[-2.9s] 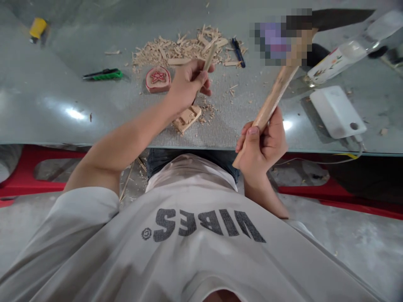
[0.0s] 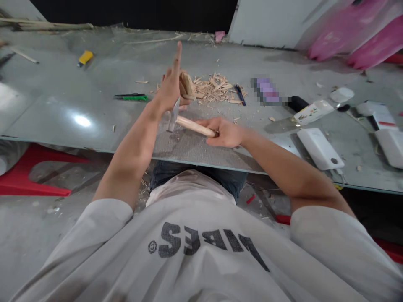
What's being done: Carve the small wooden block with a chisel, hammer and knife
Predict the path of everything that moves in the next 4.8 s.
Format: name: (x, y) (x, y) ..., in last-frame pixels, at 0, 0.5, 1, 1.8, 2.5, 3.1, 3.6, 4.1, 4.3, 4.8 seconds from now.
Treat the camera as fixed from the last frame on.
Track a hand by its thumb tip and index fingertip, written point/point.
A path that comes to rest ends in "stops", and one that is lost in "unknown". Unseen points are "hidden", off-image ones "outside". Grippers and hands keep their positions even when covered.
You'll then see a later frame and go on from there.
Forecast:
wooden-handled hammer: hidden (167, 146) (224, 119) (252, 79) (253, 82) (258, 79) (261, 78) (259, 76) (258, 76) (253, 78)
slim wooden-handled chisel: hidden hidden hidden hidden hidden (208, 90) (209, 99) (207, 98) (207, 96) (210, 97)
small carved wooden block: hidden hidden (172, 70) (208, 123) (202, 125) (209, 125) stops

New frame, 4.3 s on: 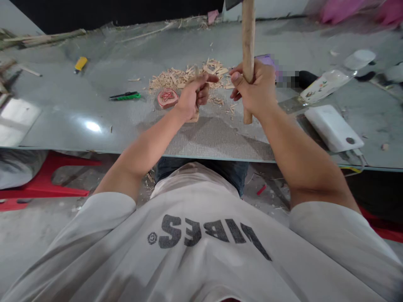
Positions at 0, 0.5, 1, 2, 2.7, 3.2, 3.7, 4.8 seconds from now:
wooden-handled hammer: (248, 55) (243, 58) (244, 56) (243, 60) (240, 65) (246, 64) (239, 67) (237, 71)
slim wooden-handled chisel: (198, 86) (202, 87) (199, 82) (195, 81) (197, 80) stops
left hand: (204, 58)/(217, 81) (206, 61)/(208, 90) (201, 57)/(207, 84) (199, 56)/(209, 81) (206, 60)/(209, 81) (210, 79)/(214, 79) (211, 81)/(213, 79) (208, 82)/(214, 79)
right hand: (224, 75)/(233, 75) (223, 75)/(228, 78) (217, 79)/(228, 76) (220, 80)/(227, 76) (231, 74)/(230, 75) (243, 58)/(251, 84) (235, 62)/(249, 86) (236, 68)/(244, 90)

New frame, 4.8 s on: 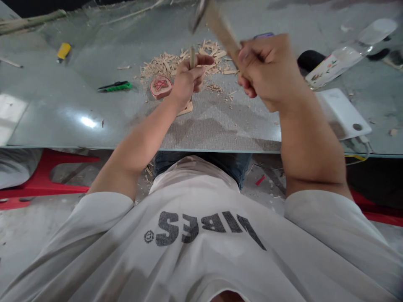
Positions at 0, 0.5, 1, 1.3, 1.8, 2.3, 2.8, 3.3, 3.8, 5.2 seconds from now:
slim wooden-handled chisel: (192, 63) (191, 64) (190, 64) (189, 65) (189, 65) (190, 66) (191, 66) (185, 68) (189, 64) (175, 61)
left hand: (204, 67)/(210, 64) (206, 68)/(209, 63) (205, 62)/(205, 65) (204, 62)/(203, 64) (205, 62)/(206, 64) (204, 61)/(207, 65) (204, 62)/(203, 60) (204, 58)/(203, 66) (205, 58)/(201, 67) (170, 36)/(180, 39)
right hand: (234, 46)/(243, 74) (238, 42)/(244, 72) (236, 38)/(246, 71) (237, 37)/(246, 71) (240, 46)/(246, 73) (222, 52)/(238, 79) (214, 58)/(239, 83) (236, 34)/(242, 70) (230, 39)/(243, 70) (239, 78)/(240, 81)

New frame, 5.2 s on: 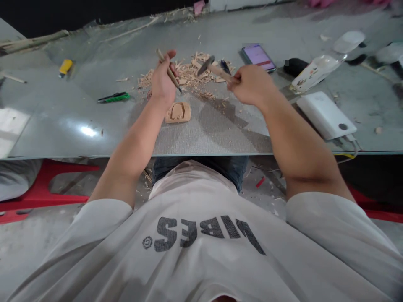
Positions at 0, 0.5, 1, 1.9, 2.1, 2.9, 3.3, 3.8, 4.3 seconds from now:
wooden-handled hammer: (228, 78) (228, 85) (212, 85) stops
slim wooden-handled chisel: (170, 72) (177, 79) hidden hidden hidden hidden hidden hidden hidden
small carved wooden block: (178, 113) (178, 113) (171, 113) (177, 101) (177, 101) (176, 101) (174, 104) (175, 106) (177, 106)
dark blue pen-shaped carving knife: (225, 68) (225, 68) (220, 67) (223, 99) (215, 118) (207, 89) (208, 98) (209, 96) (208, 93)
left hand: (165, 51)/(174, 53) (164, 56)/(162, 50) (184, 122)/(190, 89) (193, 100)/(187, 66) (193, 93)/(186, 64) (190, 94)/(187, 77) (192, 96)/(188, 78) (192, 97)/(191, 79) (191, 99)/(188, 77)
right hand: (231, 86)/(232, 88) (227, 91)/(231, 90) (214, 69)/(226, 75) (209, 77)/(220, 75) (206, 90)/(207, 82) (213, 92)/(206, 93) (214, 100)/(212, 105) (211, 99)/(212, 100) (211, 95)/(209, 93)

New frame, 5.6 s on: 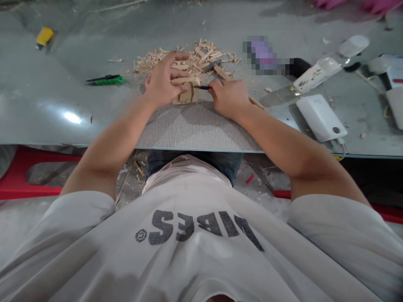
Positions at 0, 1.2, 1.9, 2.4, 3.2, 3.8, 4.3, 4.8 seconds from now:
dark blue pen-shaped carving knife: hidden (206, 84) (206, 85) (205, 87) (205, 89) (204, 83) (200, 85) (198, 87)

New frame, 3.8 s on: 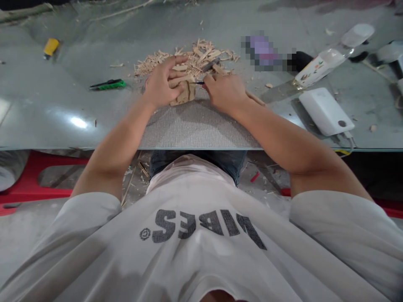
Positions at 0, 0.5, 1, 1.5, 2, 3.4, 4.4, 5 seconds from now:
dark blue pen-shaped carving knife: (203, 83) (199, 85) (198, 87) stops
right hand: (201, 85)/(199, 87) (200, 86)/(200, 86) (201, 90)/(198, 90) (201, 95)/(196, 94) (201, 91)/(196, 90) (199, 98)/(196, 98) (198, 98)/(196, 99) (195, 89)/(197, 94)

